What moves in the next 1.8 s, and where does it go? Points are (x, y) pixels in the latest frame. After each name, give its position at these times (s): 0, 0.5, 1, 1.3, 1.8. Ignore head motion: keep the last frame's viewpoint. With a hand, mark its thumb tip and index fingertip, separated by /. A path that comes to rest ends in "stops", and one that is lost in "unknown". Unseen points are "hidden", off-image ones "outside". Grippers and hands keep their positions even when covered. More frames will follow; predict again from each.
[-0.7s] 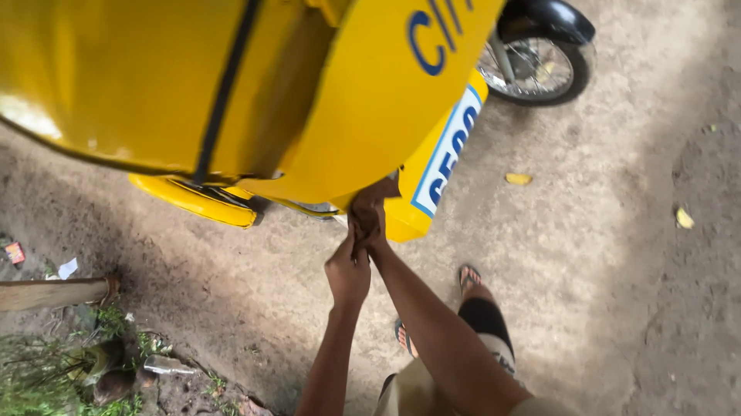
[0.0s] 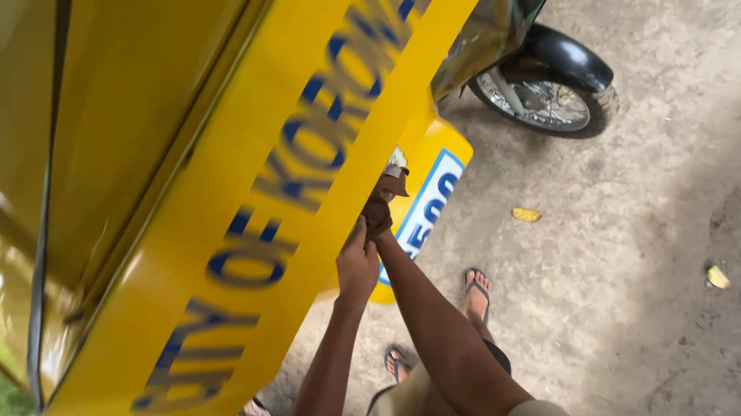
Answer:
brown cloth rag: (382, 202) (420, 135) (422, 134) (423, 133) (417, 136)
left hand: (369, 241)/(360, 217) (415, 151)/(405, 130) (413, 127)/(401, 127) (420, 137)/(413, 128) (424, 132)/(417, 110)
right hand: (380, 210)/(362, 198) (410, 133)/(396, 125) (408, 85)/(396, 86) (410, 90)/(396, 89) (415, 92)/(394, 99)

